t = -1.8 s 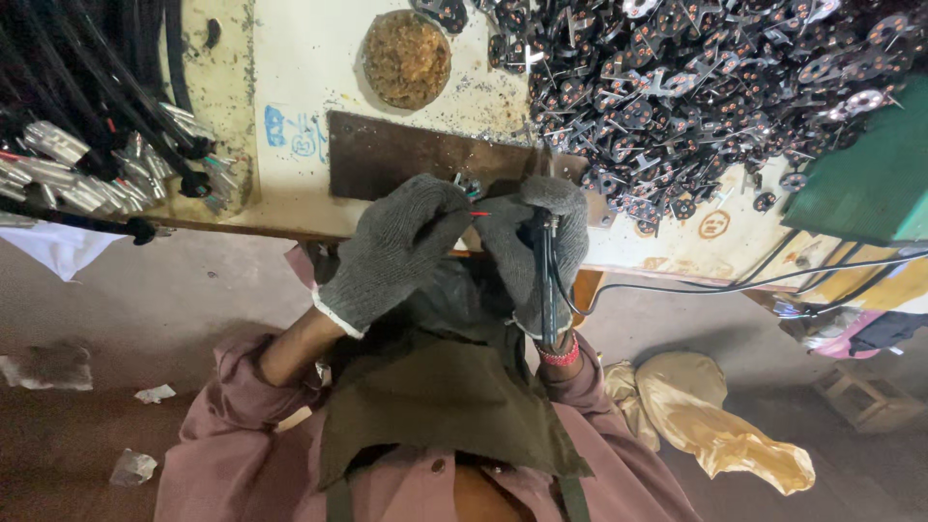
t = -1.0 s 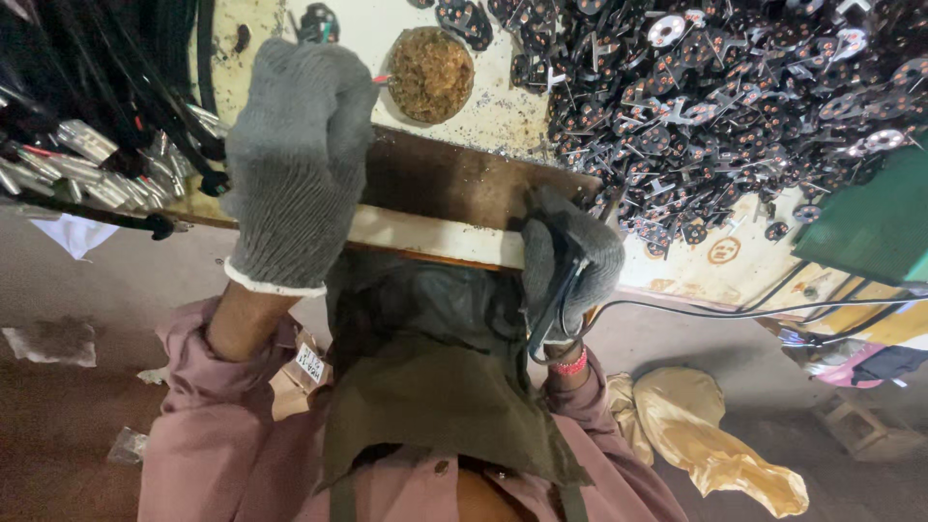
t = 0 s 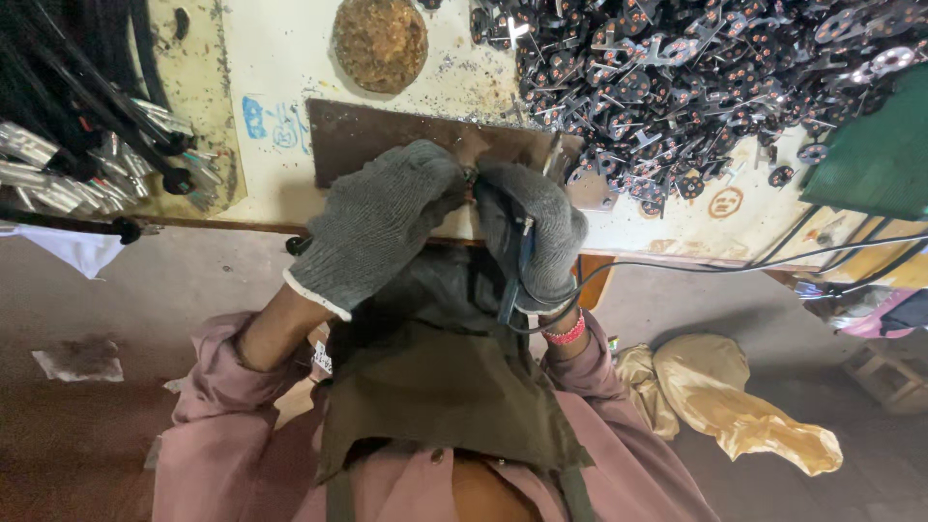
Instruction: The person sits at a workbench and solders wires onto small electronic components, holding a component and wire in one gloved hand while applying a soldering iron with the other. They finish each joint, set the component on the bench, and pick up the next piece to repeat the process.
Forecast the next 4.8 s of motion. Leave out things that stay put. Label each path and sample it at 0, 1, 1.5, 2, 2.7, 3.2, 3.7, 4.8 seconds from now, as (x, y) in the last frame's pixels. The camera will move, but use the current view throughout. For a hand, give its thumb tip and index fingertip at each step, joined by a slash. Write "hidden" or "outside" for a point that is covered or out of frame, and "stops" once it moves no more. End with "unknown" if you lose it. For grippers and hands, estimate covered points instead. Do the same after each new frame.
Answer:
soldering iron: (525, 239) (553, 239) (520, 276) (517, 274) (525, 272) (510, 278) (522, 261) (568, 281)
black cable with wired contact disc: (467, 181) (467, 181) (468, 185) (466, 189) (469, 183) (470, 185) (469, 180) (421, 174)
left hand: (457, 199)/(457, 173) (460, 184)/(450, 171) (464, 193)/(453, 163) (462, 202)/(459, 177) (460, 205)/(456, 179) (466, 219)/(455, 186) (465, 196)/(457, 172) (409, 177)/(400, 175)
right hand: (492, 194)/(508, 174) (508, 212)/(505, 183) (488, 254)/(499, 237) (482, 250)/(498, 240) (491, 254)/(507, 238) (482, 250)/(486, 239) (493, 242)/(502, 224) (525, 233)/(521, 220)

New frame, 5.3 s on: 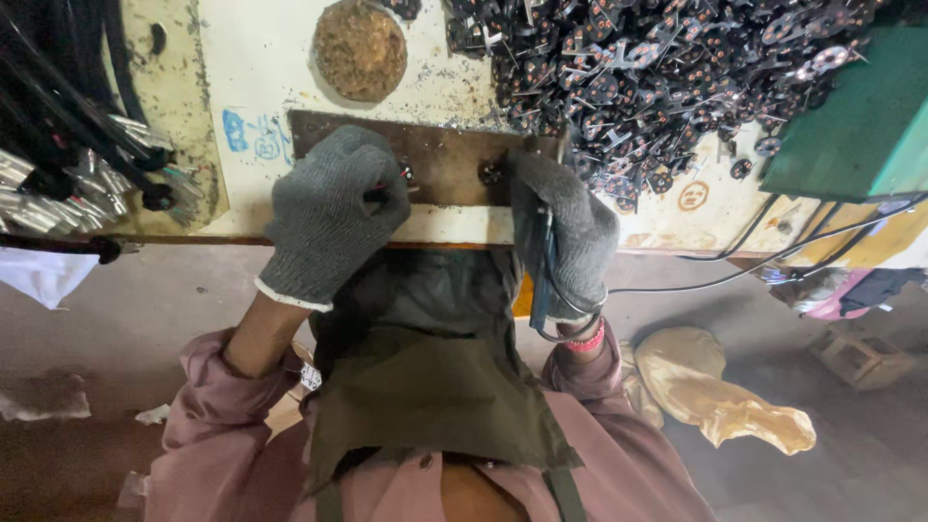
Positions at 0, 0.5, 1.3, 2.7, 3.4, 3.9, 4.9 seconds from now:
soldering iron: (548, 235) (468, 236) (531, 254) (538, 231) (563, 250) (519, 246) (537, 239)
black cable with wired contact disc: (406, 175) (407, 178) (452, 190) hidden hidden hidden hidden
black cable with colored wires: hidden hidden hidden hidden outside (459, 217) (460, 220)
small black contact disc: (490, 173) (483, 170) (481, 151) stops
left hand: (396, 180)/(385, 181) (395, 184)/(386, 179) (443, 201)/(435, 189) (112, 52)/outside (195, 106)/(158, 57) (431, 248)/(428, 233) (439, 236)/(431, 215)
right hand: (523, 182)/(527, 166) (469, 226)/(467, 201) (499, 234)/(494, 213) (524, 194)/(526, 182) (545, 193)/(559, 173) (507, 208)/(497, 191) (474, 226)/(512, 198)

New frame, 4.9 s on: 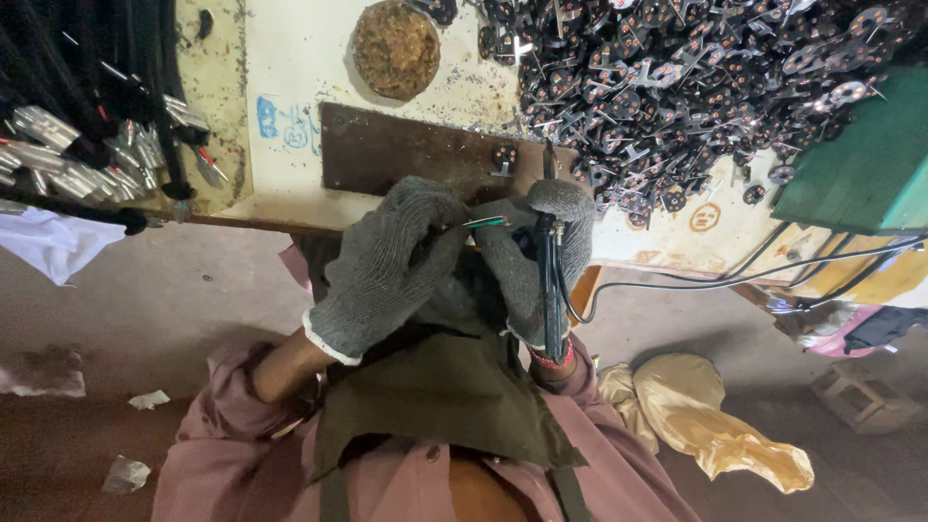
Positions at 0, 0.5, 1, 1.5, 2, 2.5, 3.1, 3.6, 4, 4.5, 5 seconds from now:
soldering iron: (550, 249) (546, 247) (559, 250) (564, 242) (535, 228) (522, 231) (523, 275) (515, 279) stops
black cable with colored wires: (476, 225) (471, 229) (482, 251) (484, 244) (340, 110) (440, 180) (307, 239) stops
small black contact disc: (503, 158) (503, 158) (503, 158) (503, 158) (502, 161) (469, 181) stops
left hand: (455, 238)/(449, 217) (455, 246)/(455, 224) (473, 239)/(469, 239) (473, 234)/(468, 228) (377, 82)/(355, 95) (429, 183)/(419, 173) (460, 196)/(449, 186) (461, 199)/(452, 193) (461, 203)/(457, 193) stops
right hand: (488, 232)/(528, 207) (483, 234)/(525, 199) (493, 241)/(508, 219) (495, 224)/(546, 196) (491, 194)/(529, 182) (506, 191)/(517, 170) (501, 256)/(506, 243) (483, 260)/(500, 240) (488, 260)/(504, 238) (494, 259)/(508, 238) (487, 258)/(498, 238)

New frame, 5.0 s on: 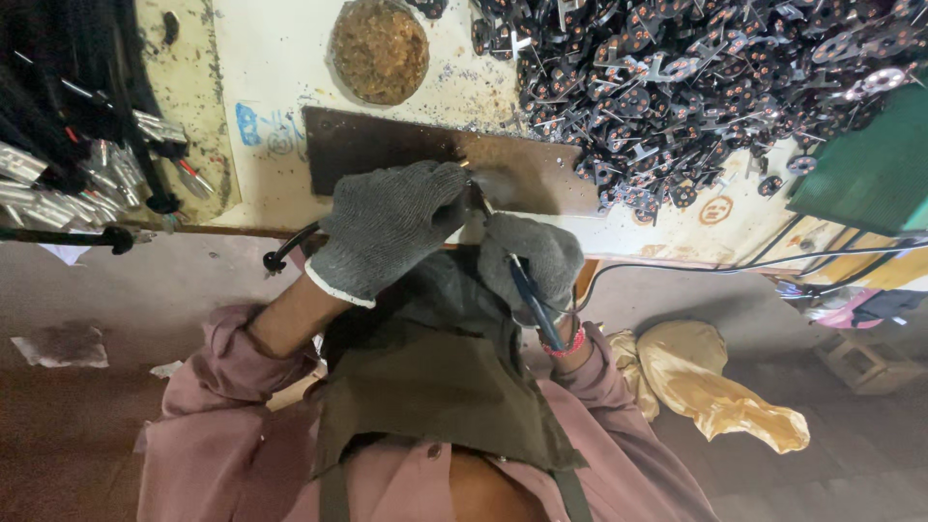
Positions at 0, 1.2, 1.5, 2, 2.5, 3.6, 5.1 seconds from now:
soldering iron: (516, 268) (555, 286) (550, 183) (556, 187) (533, 237) (526, 217) (490, 239)
black cable with colored wires: (303, 235) (268, 242) (275, 231) (278, 223) (277, 225) (278, 231) (422, 166)
small black contact disc: (468, 174) (426, 177) (430, 160) (430, 152) (429, 154) (431, 163) (423, 156)
left hand: (456, 201)/(457, 183) (419, 186)/(409, 187) (419, 174)/(409, 171) (420, 173)/(416, 160) (423, 178)/(416, 160) (420, 175)/(413, 172) (410, 177)/(410, 169)
right hand: (488, 250)/(499, 231) (526, 249)/(532, 225) (556, 149)/(546, 107) (556, 158)/(552, 108) (511, 209)/(501, 174) (506, 194)/(507, 157) (443, 226)/(467, 190)

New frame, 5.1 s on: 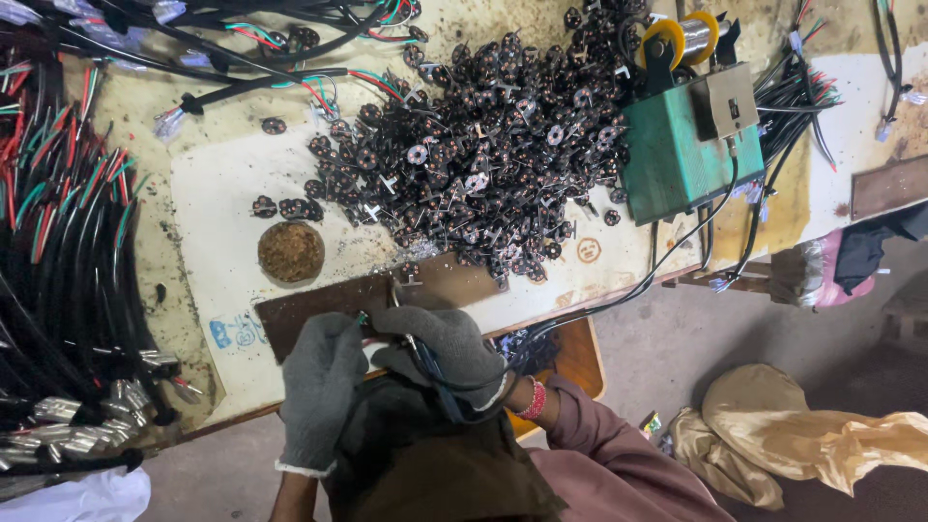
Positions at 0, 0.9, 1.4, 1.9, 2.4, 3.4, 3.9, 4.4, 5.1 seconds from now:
soldering iron: (418, 348) (460, 319) (464, 325) (458, 322) (465, 329) (441, 339) (445, 328) (469, 360) (463, 362)
black cable with colored wires: (361, 323) (382, 324) (386, 327) (383, 327) (230, 277) (286, 424) stops
small black contact disc: (362, 318) (366, 308) (368, 311) (365, 312) (220, 269) (390, 317) (391, 311) (390, 316) (399, 324)
left hand: (354, 335)/(354, 330) (377, 342)/(376, 333) (386, 341)/(380, 336) (382, 333)/(378, 332) (255, 272)/(257, 285) (386, 332)/(375, 329) (385, 327)/(377, 312) (386, 330)/(375, 314) (390, 326)/(380, 320)
right hand: (380, 355)/(382, 319) (412, 324)/(422, 304) (418, 320)/(428, 285) (413, 323)/(434, 289) (421, 316)/(433, 294) (409, 338)/(408, 309) (410, 335)/(410, 305) (440, 362)/(441, 343) (436, 363)/(435, 343)

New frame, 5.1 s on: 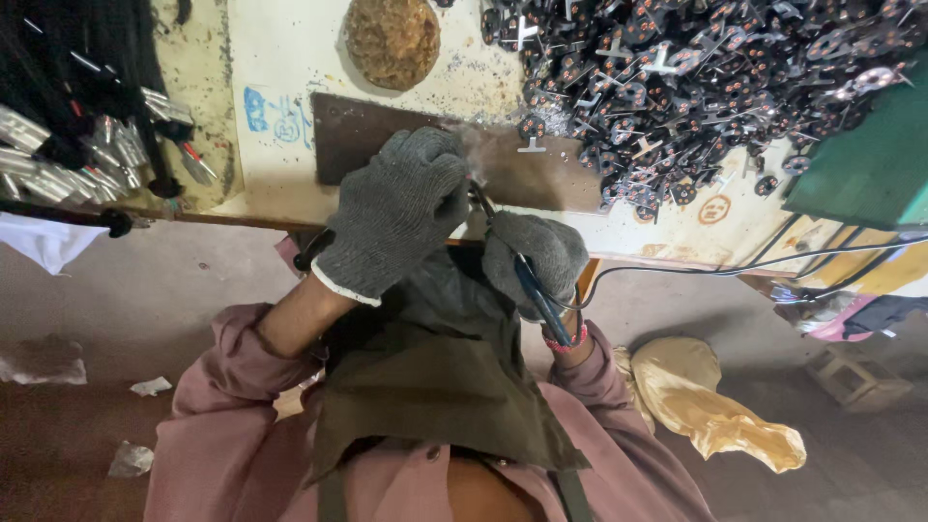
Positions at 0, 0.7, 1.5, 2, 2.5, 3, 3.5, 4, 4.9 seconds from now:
soldering iron: (521, 264) (517, 262) (524, 265) (568, 238) (601, 228) (592, 234) (544, 236) (510, 236) (512, 257)
black cable with colored wires: (316, 248) (318, 247) (319, 247) (273, 248) (270, 249) (272, 248) (273, 249) (270, 253) (314, 244)
small black contact disc: (473, 190) (471, 182) (476, 186) (412, 160) (411, 158) (411, 158) (413, 156) (413, 157) hidden
small black contact disc: (532, 129) (532, 129) (532, 129) (532, 129) (532, 129) (532, 129) (500, 175) (500, 160) (501, 135)
left hand: (460, 187)/(453, 175) (461, 201)/(451, 185) (466, 200)/(452, 190) (390, 164)/(380, 175) (398, 162)/(382, 170) (398, 161)/(383, 173) (401, 163)/(383, 173) (403, 173)/(385, 180) (457, 194)/(449, 184)
right hand: (487, 249)/(502, 230) (483, 255)/(502, 232) (490, 246)/(504, 228) (550, 212)/(556, 185) (562, 160)/(585, 158) (551, 175)/(575, 156) (482, 188)/(527, 165) (503, 203)/(499, 178) (482, 231)/(482, 205)

